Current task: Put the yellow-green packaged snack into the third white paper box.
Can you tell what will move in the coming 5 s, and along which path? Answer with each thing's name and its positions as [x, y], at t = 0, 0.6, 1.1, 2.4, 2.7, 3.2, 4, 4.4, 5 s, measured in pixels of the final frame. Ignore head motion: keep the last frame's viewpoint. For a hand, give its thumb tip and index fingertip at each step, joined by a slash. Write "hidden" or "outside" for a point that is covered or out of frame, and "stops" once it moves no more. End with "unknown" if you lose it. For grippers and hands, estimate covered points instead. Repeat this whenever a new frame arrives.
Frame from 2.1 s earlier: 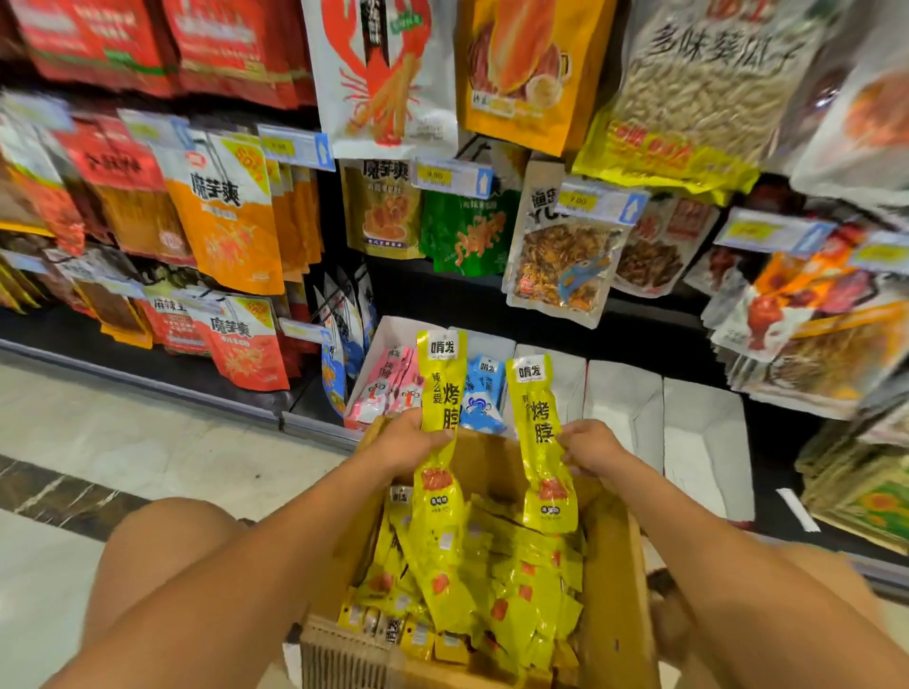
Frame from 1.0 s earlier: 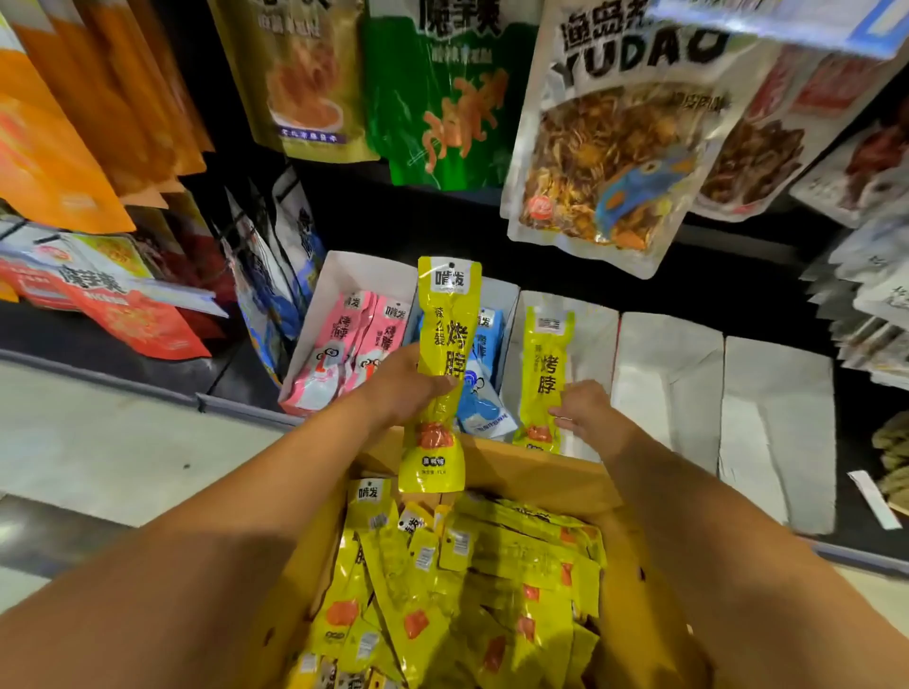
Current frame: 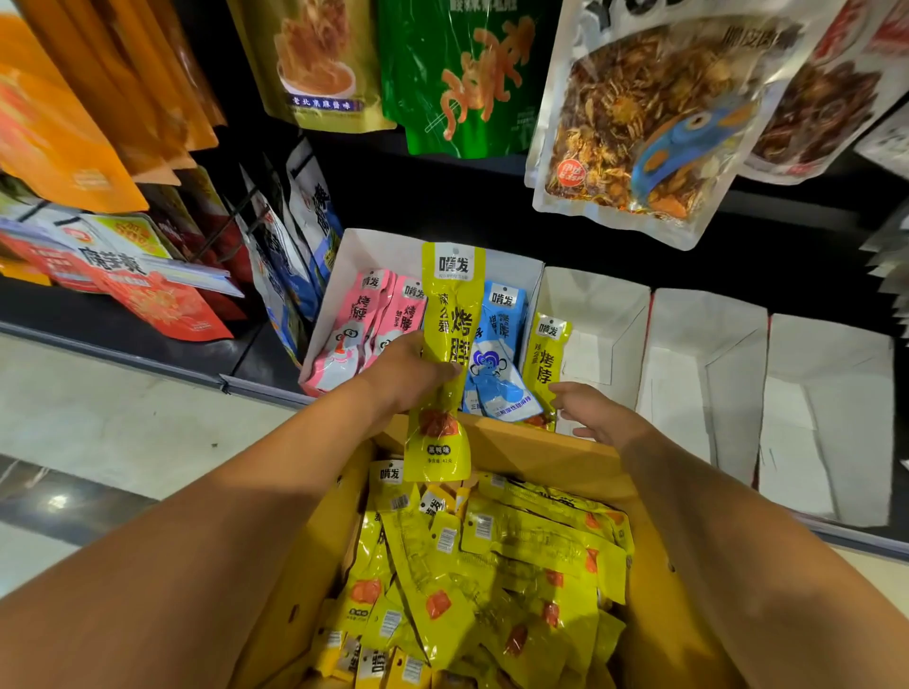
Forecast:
yellow-green snack packet: [446, 362] [450, 356] [475, 363] [573, 377] [576, 372] [579, 373] [581, 375] [576, 383] [576, 383]
left hand: [456, 366]/[453, 354] [460, 349]/[463, 339] [467, 298]/[507, 333] [477, 450]/[463, 394] [478, 450]/[464, 394] [476, 452]/[463, 396] [472, 451]/[462, 395] [455, 461]/[455, 404] [361, 522]/[372, 451]
right hand: [555, 399]/[549, 385] [558, 357]/[559, 328] [456, 402]/[491, 324] [581, 400]/[587, 376] [559, 422]/[572, 389] [580, 416]/[585, 394] [577, 419]/[580, 382] [588, 399]/[584, 359] [498, 550]/[498, 557]

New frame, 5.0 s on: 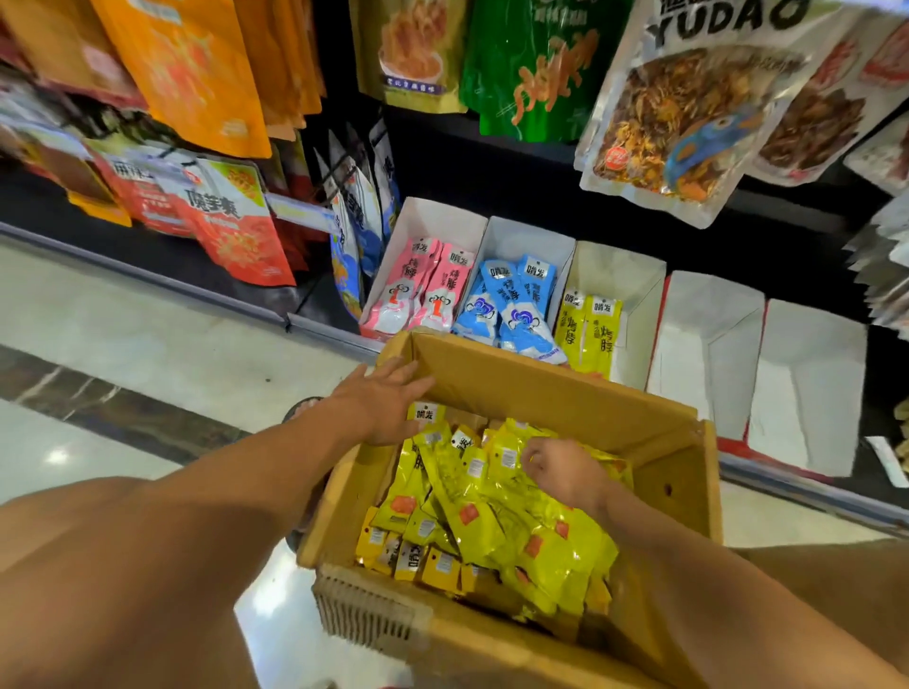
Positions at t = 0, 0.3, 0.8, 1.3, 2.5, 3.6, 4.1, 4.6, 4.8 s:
yellow-green snack packet: [459, 497] [453, 490] [464, 472] [494, 471] [476, 391] [468, 380] [468, 358] [513, 308] [511, 293]
yellow-green snack packet: hidden hidden hidden hidden [557, 481] [543, 493] [559, 448] [660, 366] [619, 360]
left hand: [426, 422]/[434, 372] [419, 426]/[431, 374] [423, 429]/[435, 380] [533, 430]/[524, 430] [502, 360]/[472, 357] [493, 355]/[466, 351] [492, 323]/[468, 329] [501, 268]/[507, 268] [496, 256]/[507, 253]
right hand: [529, 463]/[528, 469] [456, 534]/[470, 499] [476, 513]/[478, 478] [560, 367]/[558, 385] [574, 505]/[574, 490] [549, 503]/[547, 474] [552, 445]/[555, 412] [644, 332]/[634, 326] [590, 341]/[583, 334]

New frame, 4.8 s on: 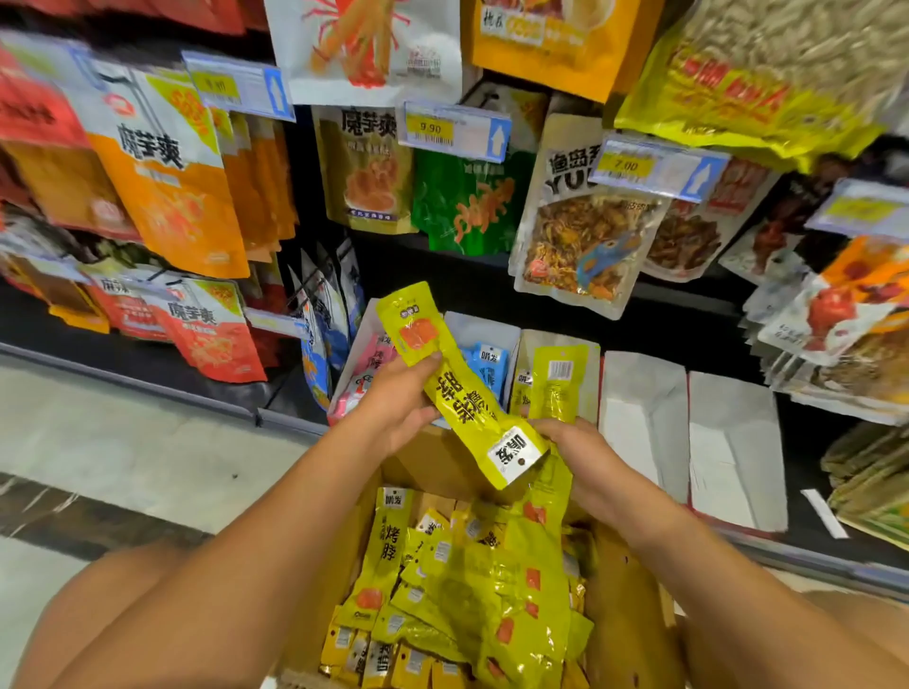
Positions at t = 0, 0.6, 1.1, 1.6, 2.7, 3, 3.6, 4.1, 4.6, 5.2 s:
yellow-green snack packet: [457, 386] [475, 385] [490, 474] [435, 442] [443, 419] [450, 425] [451, 429] [464, 438] [474, 430] [456, 412]
yellow-green snack packet: [550, 440] [562, 423] [557, 449] [558, 439] [495, 439] [531, 439] [542, 440] [522, 428] [531, 413] [562, 380]
left hand: [439, 358]/[449, 354] [408, 358]/[355, 340] [490, 484]/[486, 456] [473, 419]/[462, 403] [465, 386]/[460, 374] [460, 393]/[462, 384] [471, 395]/[461, 376] [499, 409]/[485, 392] [500, 406]/[493, 387] [465, 399]/[471, 385]
right hand: [523, 426]/[519, 419] [524, 405]/[528, 384] [517, 453]/[510, 420] [544, 408]/[539, 399] [503, 416]/[493, 413] [536, 380]/[517, 394] [525, 398]/[510, 400] [519, 399]/[514, 395] [540, 410]/[546, 403] [578, 389]/[579, 385]

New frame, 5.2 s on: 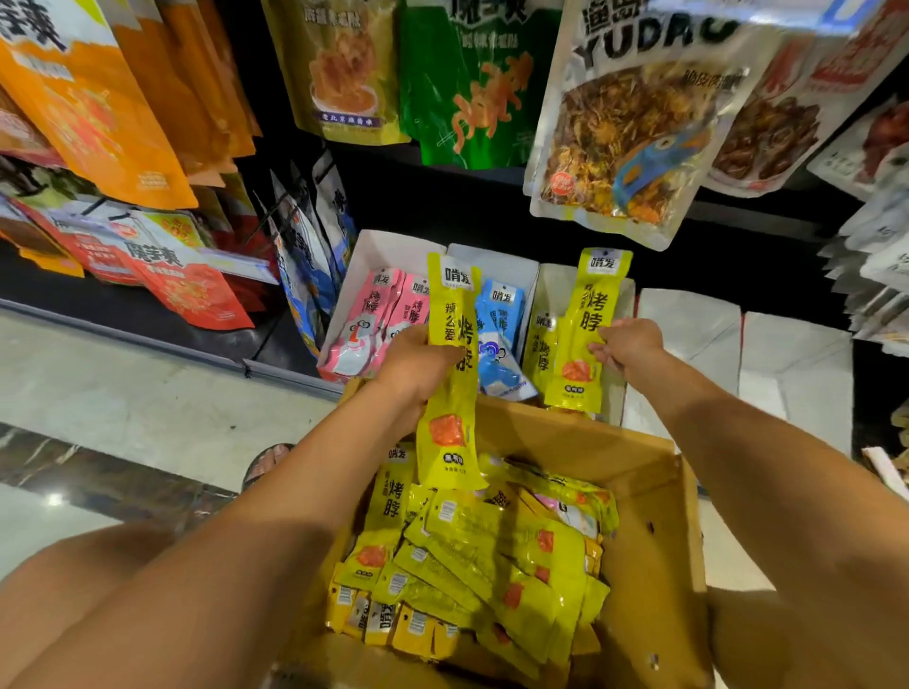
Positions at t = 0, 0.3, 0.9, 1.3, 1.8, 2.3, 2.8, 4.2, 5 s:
yellow-green snack packet: [452, 372] [443, 361] [446, 361] [445, 362] [471, 365] [591, 348] [576, 369] [568, 367] [568, 367]
yellow-green snack packet: [588, 331] [566, 346] [542, 358] stops
left hand: [463, 356]/[470, 338] [454, 347]/[455, 327] [456, 345]/[454, 325] [454, 343]/[456, 326] [469, 345]/[471, 331] [469, 439]/[462, 382] [471, 445]/[462, 384] [374, 496]/[382, 436] [361, 507]/[370, 449]
right hand: [607, 335]/[608, 331] [577, 359]/[578, 348] [535, 400]/[539, 375] [542, 357]/[541, 350] [489, 377]/[493, 379] [603, 365]/[606, 360] [586, 394]/[581, 371] [512, 494]/[503, 478] [482, 606]/[498, 572]

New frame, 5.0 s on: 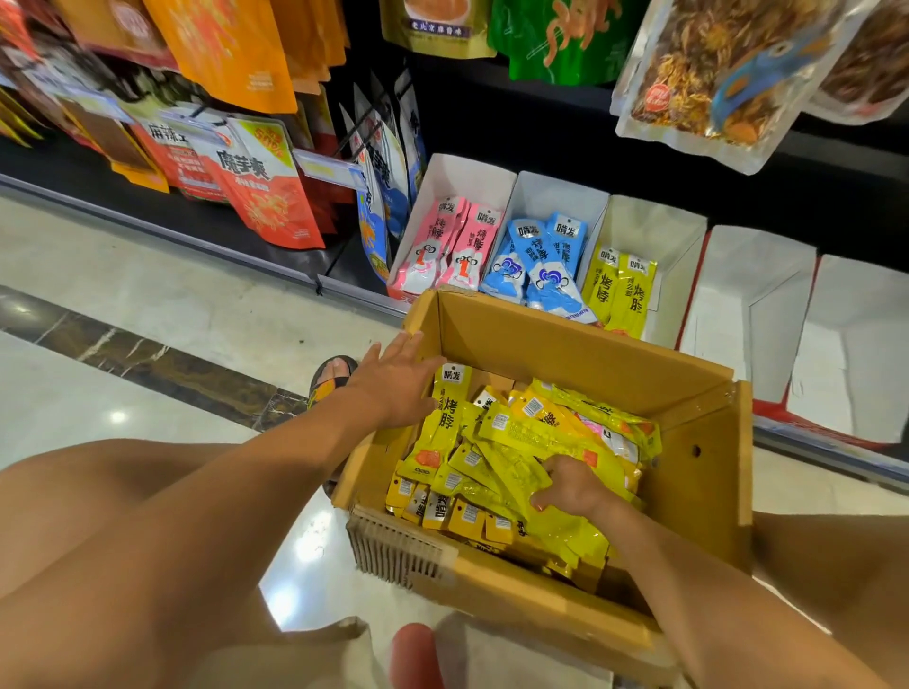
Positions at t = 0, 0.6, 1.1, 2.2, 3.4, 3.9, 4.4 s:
yellow-green snack packet: [537, 448] [509, 407] [484, 347] [403, 366] [457, 325] [532, 241] [525, 247]
yellow-green snack packet: hidden [562, 479] [562, 479] [531, 464] [580, 382] [760, 241] [740, 200]
left hand: [437, 399]/[444, 352] [469, 380]/[454, 324] [471, 332]/[474, 332] [406, 356]/[411, 353] [462, 319]/[469, 317] [564, 220]/[567, 214] [571, 201]/[562, 211]
right hand: [532, 503]/[546, 479] [538, 416]/[530, 396] [511, 391]/[510, 366] [538, 462]/[541, 447] [573, 375]/[565, 374] [661, 231]/[661, 216] [674, 241]/[660, 239]

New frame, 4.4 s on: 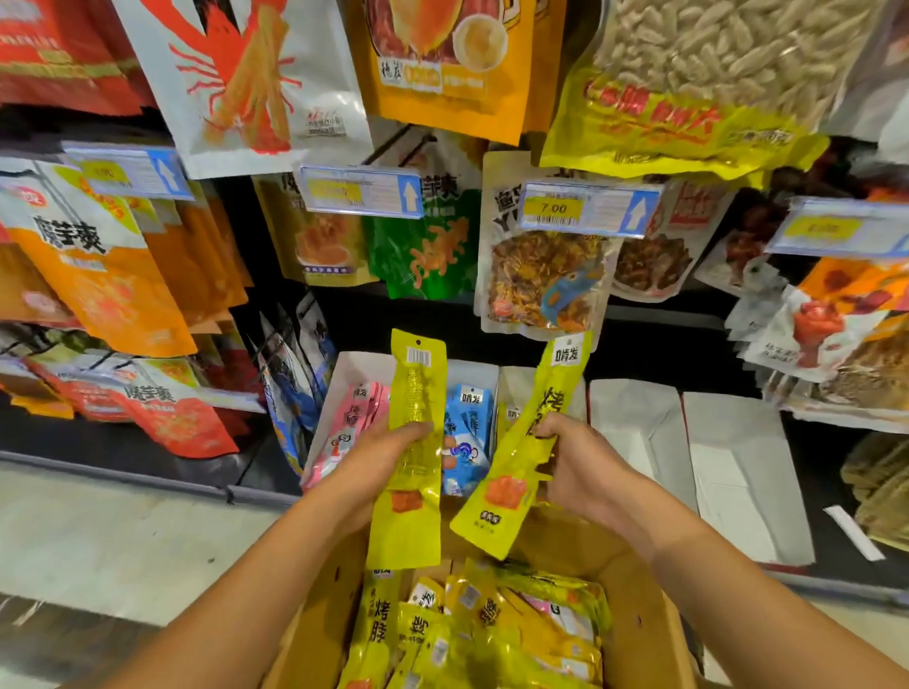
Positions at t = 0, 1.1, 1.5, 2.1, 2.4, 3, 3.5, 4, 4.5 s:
yellow-green snack packet: [412, 449] [429, 449] [438, 442] [429, 442] [421, 438] [424, 439] [448, 447] [555, 439] [549, 457]
yellow-green snack packet: [528, 443] [526, 458] [543, 462] [523, 437] [504, 448] [490, 443] stops
left hand: [433, 416]/[435, 417] [425, 436]/[431, 426] [435, 438]/[442, 426] [421, 442]/[429, 429] [416, 438]/[422, 424] [420, 438]/[426, 429] [444, 449]/[445, 435] [441, 527]/[444, 474] [450, 536]/[445, 487]
right hand: [531, 434]/[520, 432] [524, 462]/[515, 445] [557, 455]/[553, 449] [542, 449]/[546, 439] [517, 475]/[536, 454] [522, 451]/[527, 429] [427, 488]/[454, 420] [531, 453]/[556, 417] [527, 476]/[549, 453]

